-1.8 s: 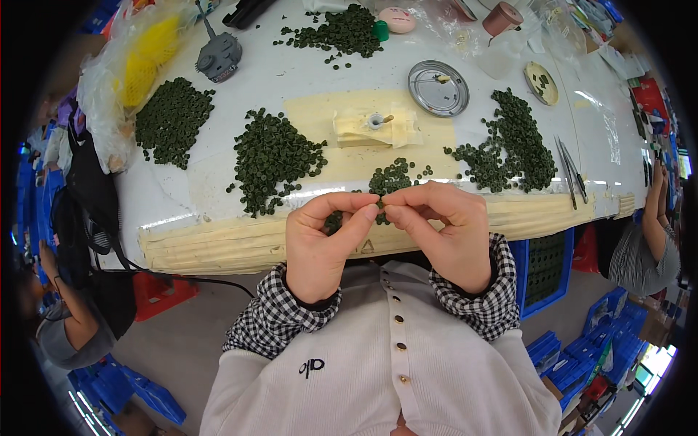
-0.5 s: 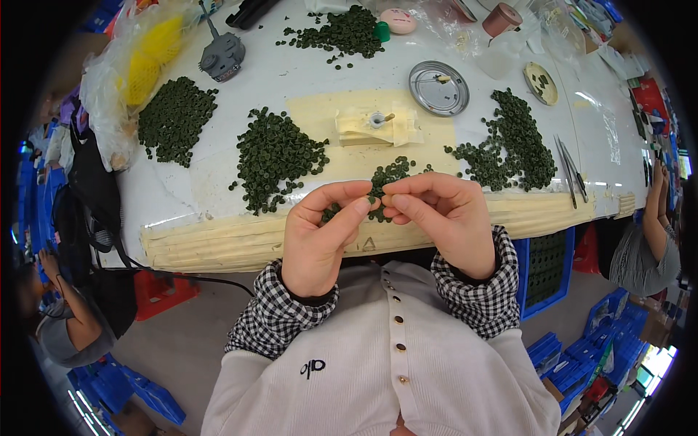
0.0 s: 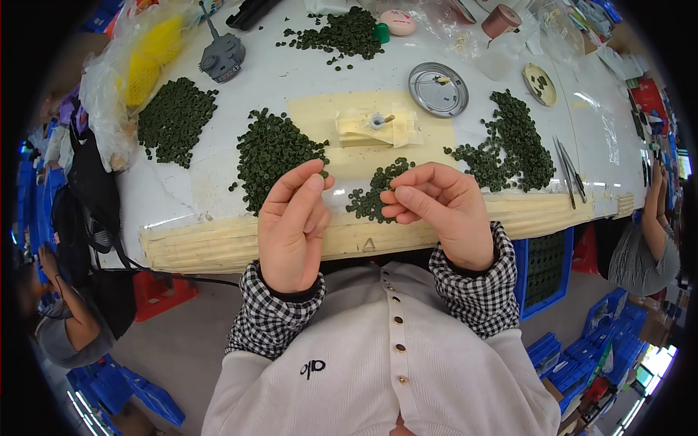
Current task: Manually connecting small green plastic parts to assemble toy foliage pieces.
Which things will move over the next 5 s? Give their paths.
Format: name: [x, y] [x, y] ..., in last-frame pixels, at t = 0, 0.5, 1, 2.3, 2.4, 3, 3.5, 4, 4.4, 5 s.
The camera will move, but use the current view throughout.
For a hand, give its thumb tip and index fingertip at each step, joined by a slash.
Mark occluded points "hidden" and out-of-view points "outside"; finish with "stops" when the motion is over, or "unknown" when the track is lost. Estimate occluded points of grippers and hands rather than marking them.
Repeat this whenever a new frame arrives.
handful of green plastic parts: [311, 217] [292, 221] [340, 229] hidden hidden hidden hidden hidden hidden [343, 215]
left hand: [311, 181]/[317, 163] [278, 180]/[301, 164] [345, 192]/[368, 178] [356, 202]/[373, 187] [360, 205]/[375, 187] [357, 197]/[373, 183] [366, 204]/[382, 194] [369, 200]/[384, 194] [367, 199]/[384, 192] [374, 210]/[380, 198]
right hand: [406, 191]/[394, 184] [410, 184]/[402, 179] [413, 182]/[404, 179] [401, 200]/[393, 196] [401, 199]/[393, 195] [399, 198]/[394, 193] [398, 198]/[395, 193] [395, 203]/[393, 191] [401, 204]/[395, 191] [402, 205]/[399, 195]

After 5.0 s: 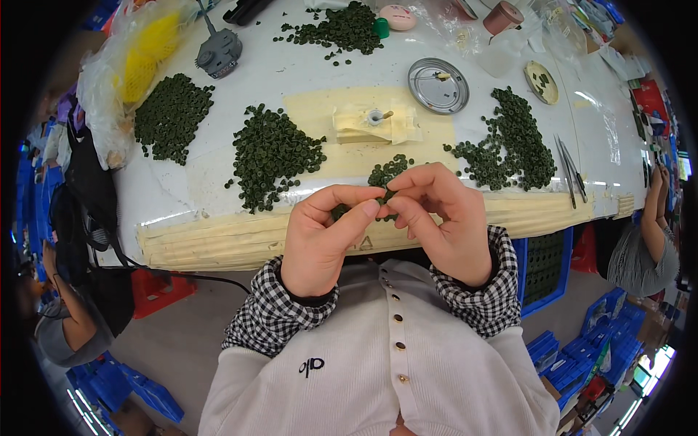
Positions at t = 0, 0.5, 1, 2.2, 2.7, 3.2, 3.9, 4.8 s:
small green plastic piece: hidden hidden hidden hidden hidden [355, 190] [369, 195] [364, 198]
handful of green plastic parts: [339, 213] [340, 216] [339, 217] [313, 207] [327, 225] [336, 229] hidden [327, 215]
left hand: [371, 208]/[378, 195] [373, 213]/[381, 198] [370, 212]/[376, 202] [298, 181]/[326, 171] [321, 187]/[347, 176] [342, 189]/[368, 176] [354, 199]/[371, 183] [352, 202]/[364, 190]
right hand: [399, 203]/[396, 192] [400, 203]/[393, 192] [393, 204]/[387, 195] [406, 184]/[398, 176] [407, 193]/[397, 177] [409, 196]/[401, 177] [397, 204]/[393, 192] [386, 202]/[389, 193]

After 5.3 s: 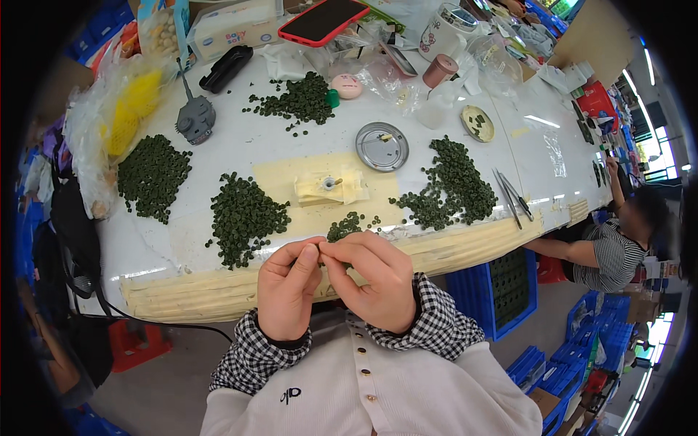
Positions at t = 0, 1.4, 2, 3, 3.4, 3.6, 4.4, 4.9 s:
small green plastic piece: [318, 246] [335, 264] [328, 259] hidden hidden hidden hidden hidden
handful of green plastic parts: hidden [298, 275] [294, 272] [272, 267] [286, 281] [290, 281] hidden hidden
left hand: [307, 249]/[323, 241] [329, 269]/[333, 262] [317, 262]/[323, 256] [263, 237]/[281, 226] [284, 245]/[302, 228] [295, 246]/[308, 229] [310, 254]/[315, 241] [315, 255]/[320, 245]
right hand: [333, 256]/[336, 246] [348, 264]/[344, 256] [342, 262]/[337, 252] [358, 237]/[361, 232] [365, 240]/[367, 233] [365, 238]/[366, 231] [365, 237]/[357, 233] [359, 248]/[353, 238]

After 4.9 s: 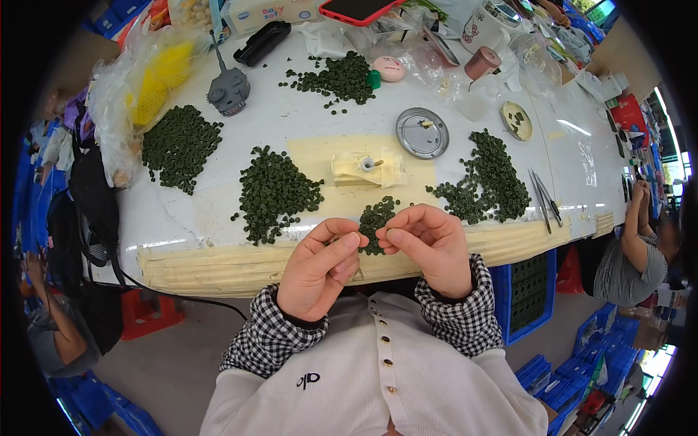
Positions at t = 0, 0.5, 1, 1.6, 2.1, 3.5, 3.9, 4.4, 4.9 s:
small green plastic piece: [360, 235] [374, 239] [371, 238] [369, 237] [372, 241] [367, 239] [366, 239] [370, 242] [370, 245]
left hand: [348, 238]/[354, 227] [363, 243]/[371, 233] [359, 240]/[370, 229] [353, 237]/[368, 228] [364, 250]/[365, 233] [360, 247]/[360, 235] [361, 250]/[362, 234] [362, 252]/[365, 238] [365, 255]/[369, 241]
right hand: [395, 235]/[390, 224] [391, 234]/[393, 226] [387, 238]/[388, 227] [385, 233]/[386, 224] [385, 235]/[385, 231] [383, 246]/[382, 237] [386, 241]/[388, 233] [383, 243]/[383, 236] [385, 244]/[384, 238]

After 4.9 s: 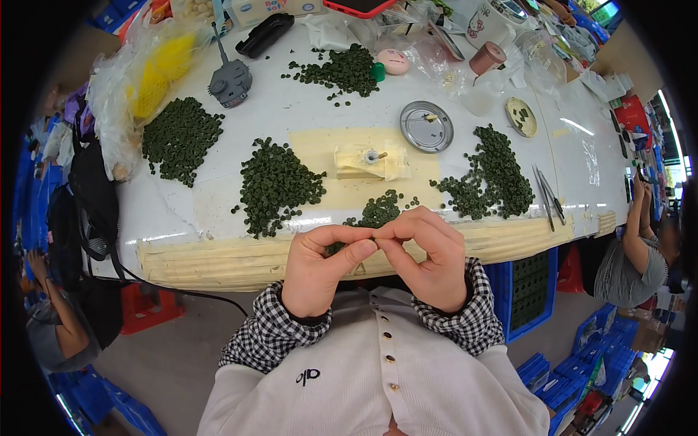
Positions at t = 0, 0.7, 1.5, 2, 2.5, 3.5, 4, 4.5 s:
handful of green plastic parts: [334, 249] [337, 248] [337, 251] [334, 255] [334, 257] [313, 249] hidden hidden
left hand: [367, 249]/[371, 235] [368, 247]/[372, 235] [366, 248]/[372, 245] [367, 249]/[371, 243] [366, 249]/[369, 244] [307, 215]/[327, 206] [344, 214]/[368, 211] [346, 221]/[366, 214]
right hand: [388, 238]/[387, 231] [390, 246]/[389, 237] [387, 246]/[388, 237] [389, 247]/[384, 235] [387, 247]/[382, 237] [396, 219]/[397, 211] [399, 218]/[393, 210] [399, 218]/[391, 207]

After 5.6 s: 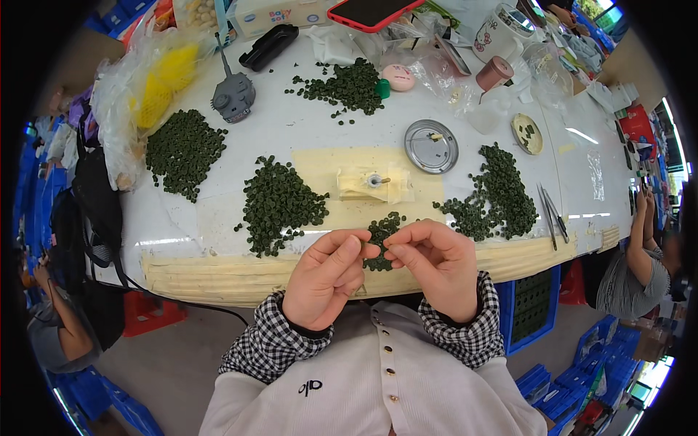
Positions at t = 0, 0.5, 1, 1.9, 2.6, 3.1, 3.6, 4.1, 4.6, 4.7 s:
small green plastic piece: [361, 240] [377, 249] [375, 250] [372, 247] [370, 255] [371, 260] [371, 257] [369, 254] [372, 253] [374, 259]
left hand: [350, 245]/[365, 236] [368, 261]/[370, 243] [371, 262]/[368, 247] [363, 257]/[369, 242] [363, 261]/[369, 250] [364, 264]/[371, 261] stops
right hand: [398, 250]/[394, 240] [395, 250]/[391, 238] [393, 253]/[389, 241] [393, 258]/[387, 246] [389, 259]/[384, 248] [392, 265]/[382, 250] [394, 274]/[383, 247] [397, 274]/[383, 246] [397, 268]/[383, 248] [397, 265]/[384, 252]

